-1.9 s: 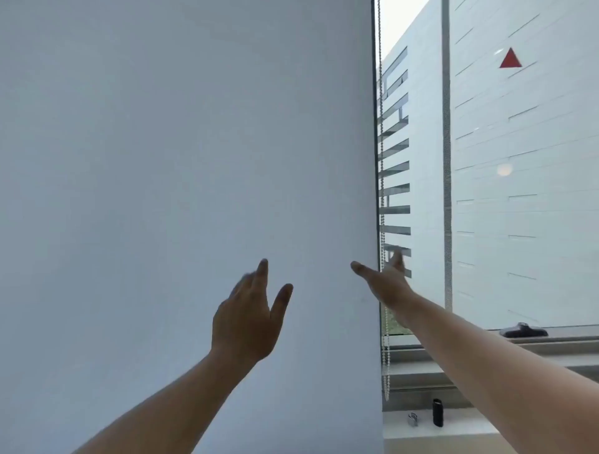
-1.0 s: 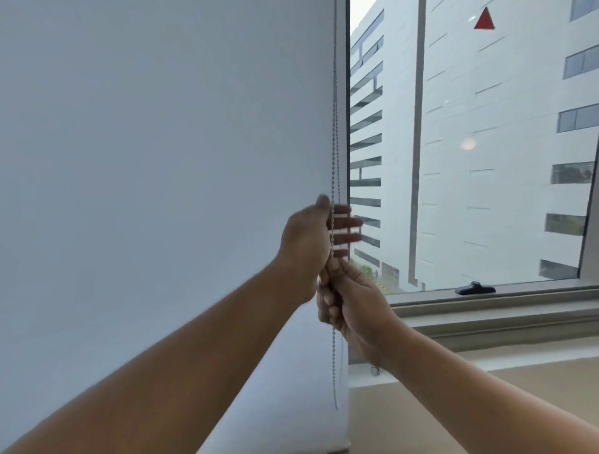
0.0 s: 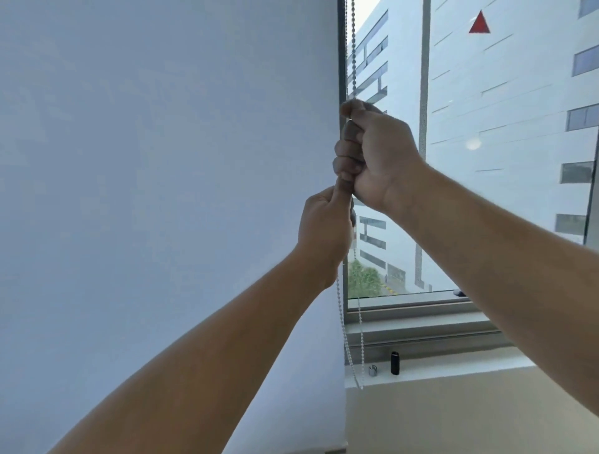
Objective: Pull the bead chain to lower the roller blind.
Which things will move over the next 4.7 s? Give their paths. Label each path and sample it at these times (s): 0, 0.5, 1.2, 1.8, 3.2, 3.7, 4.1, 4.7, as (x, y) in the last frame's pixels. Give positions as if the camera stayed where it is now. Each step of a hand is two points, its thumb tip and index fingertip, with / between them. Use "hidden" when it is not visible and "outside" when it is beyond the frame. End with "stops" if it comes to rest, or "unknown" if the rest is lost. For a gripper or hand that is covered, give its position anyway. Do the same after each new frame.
white bead chain: (352, 197) (347, 272) (354, 238) (329, 242) (357, 211) (351, 217) (349, 273) (328, 281)
grey roller blind: (170, 220) (186, 264) (188, 267) (177, 258) (179, 242) (187, 251) (188, 265) (171, 272)
left hand: (348, 166)/(342, 212) (356, 348)/(364, 371) (353, 250)/(354, 286) (330, 258)/(322, 300) (355, 215)/(351, 226) (353, 215)/(358, 262) (352, 313)/(359, 354) (329, 310)/(339, 346)
right hand: (347, 117)/(342, 112) (349, 294)/(345, 307) (341, 301)/(336, 322) (337, 277)/(336, 287) (350, 258)/(340, 274) (344, 294)/(338, 291) (346, 382)/(331, 386) (337, 297)/(353, 308)

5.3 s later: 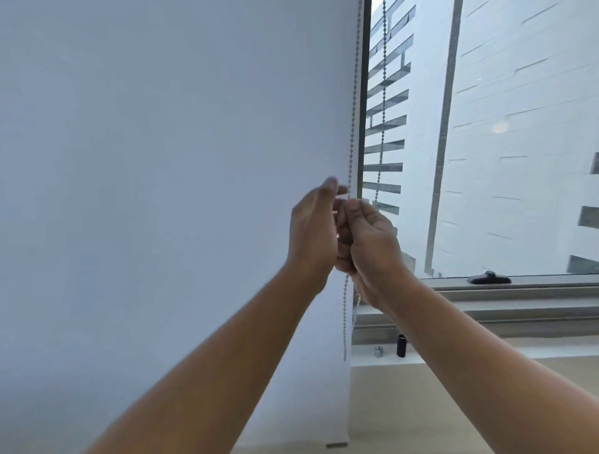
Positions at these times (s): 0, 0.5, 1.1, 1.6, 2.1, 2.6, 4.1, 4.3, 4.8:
white bead chain: (350, 195) (367, 206) (352, 251) (361, 206) (358, 195) (349, 255) (348, 233) (346, 249) (347, 241)
grey roller blind: (178, 220) (194, 228) (192, 229) (178, 213) (183, 199) (186, 214) (188, 181) (187, 185) (176, 176)
left hand: (331, 181)/(352, 198) (368, 181)/(370, 214) (351, 280)/(353, 310) (326, 246)/(351, 252) (358, 151)/(356, 196) (350, 291)/(343, 331) (347, 287)/(357, 330) (343, 318)/(352, 359) (343, 328)/(354, 376)
right hand: (349, 201)/(342, 221) (372, 250)/(377, 284) (361, 326)/(359, 305) (354, 215)/(347, 227) (356, 251)/(356, 271) (335, 379)/(333, 399) (331, 347)/(323, 342) (326, 378)/(318, 380) (349, 273)/(335, 283)

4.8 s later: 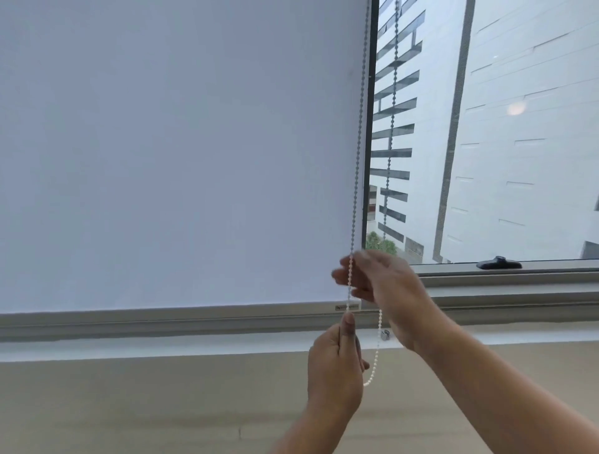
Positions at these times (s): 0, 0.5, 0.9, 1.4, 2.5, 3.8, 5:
white bead chain: (354, 225) (359, 188) (359, 178) (350, 198) (357, 164) (374, 170) (372, 192)
grey roller blind: (182, 159) (177, 135) (182, 132) (160, 114) (163, 71) (180, 51) (174, 57)
left hand: (349, 310)/(360, 356) (343, 157)/(375, 183) (357, 194)/(361, 237) (343, 274)/(341, 313) (355, 198)/(363, 239) (356, 138)/(387, 171) (363, 285)/(367, 319)
right hand: (356, 256)/(341, 266) (357, 208)/(355, 237) (352, 264)/(345, 283) (336, 354)/(334, 372) (350, 265)/(343, 269) (369, 209)/(371, 229) (374, 212)/(354, 232)

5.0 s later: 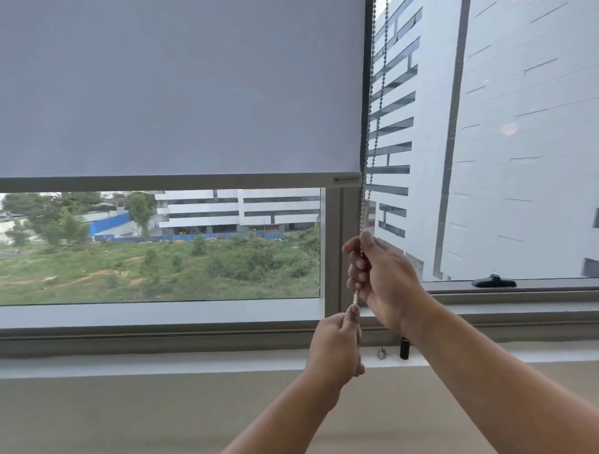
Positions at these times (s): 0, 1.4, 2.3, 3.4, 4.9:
white bead chain: (363, 215) (364, 221) (365, 165) (362, 173) (348, 187)
grey roller blind: (181, 95) (203, 75) (193, 25) outside outside
left hand: (355, 304)/(359, 338) (364, 280)/(367, 311) (367, 166)/(363, 203) (363, 181)/(366, 192) (313, 220)/(336, 240)
right hand: (365, 234)/(346, 253) (370, 239)/(358, 247) (364, 240)/(365, 267) (362, 206)/(346, 230) (347, 201)/(346, 232)

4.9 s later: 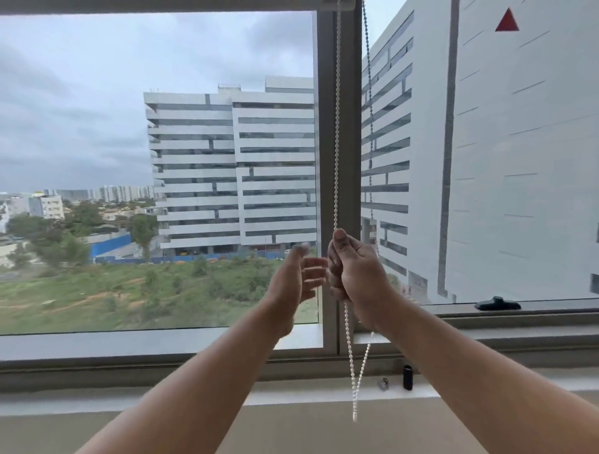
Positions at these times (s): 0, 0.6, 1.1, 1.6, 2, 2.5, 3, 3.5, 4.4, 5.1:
white bead chain: (337, 215) (328, 218) (338, 236) (337, 221) (342, 201) (335, 230) (342, 217) (333, 201) (329, 212) (309, 202)
left hand: (305, 247)/(329, 267) (327, 241)/(331, 264) (336, 314)/(339, 340) (318, 226)/(355, 248) (343, 204)/(346, 235) (336, 316)/(340, 343) (312, 211)/(334, 231) (333, 216)/(333, 248) (303, 271)/(311, 288) (309, 213)/(306, 248)
right hand: (337, 229)/(337, 261) (316, 300)/(326, 326) (337, 319)/(329, 322) (339, 233)/(329, 245) (341, 267)/(334, 290) (353, 303)/(342, 298) (341, 240)/(330, 250) (320, 293)/(317, 310) (331, 226)/(325, 253) (304, 287)/(304, 314)

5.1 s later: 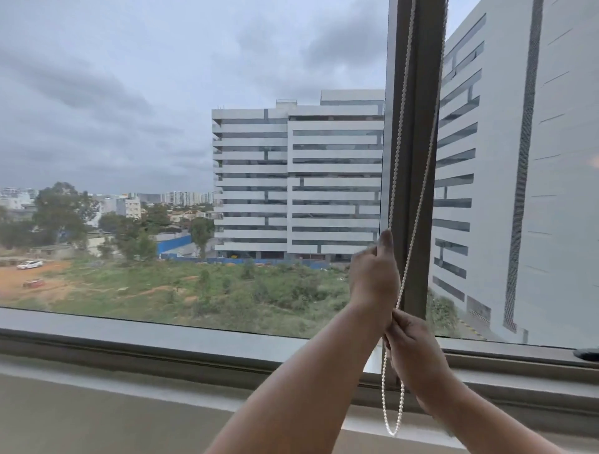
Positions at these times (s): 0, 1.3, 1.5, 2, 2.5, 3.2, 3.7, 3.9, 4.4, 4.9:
white bead chain: (390, 220) (396, 235) (403, 217) (398, 236) (404, 225) (402, 202) (414, 219) (417, 221) (423, 241) (405, 273)
left hand: (390, 232)/(386, 270) (394, 149)/(411, 185) (399, 187)/(396, 227) (391, 297)/(395, 336) (406, 317)/(408, 319) (399, 208)/(400, 250) (413, 233)/(413, 277) (415, 235)/(415, 278) (419, 302)/(416, 343) (404, 335)/(406, 371)
right hand: (380, 311)/(381, 342) (387, 243)/(394, 279) (387, 270)/(399, 309) (388, 330)/(378, 333) (399, 251)/(391, 261) (390, 277)/(388, 292) (402, 301)/(400, 319) (404, 304)/(401, 321) (407, 367)/(401, 384) (390, 410)/(393, 439)

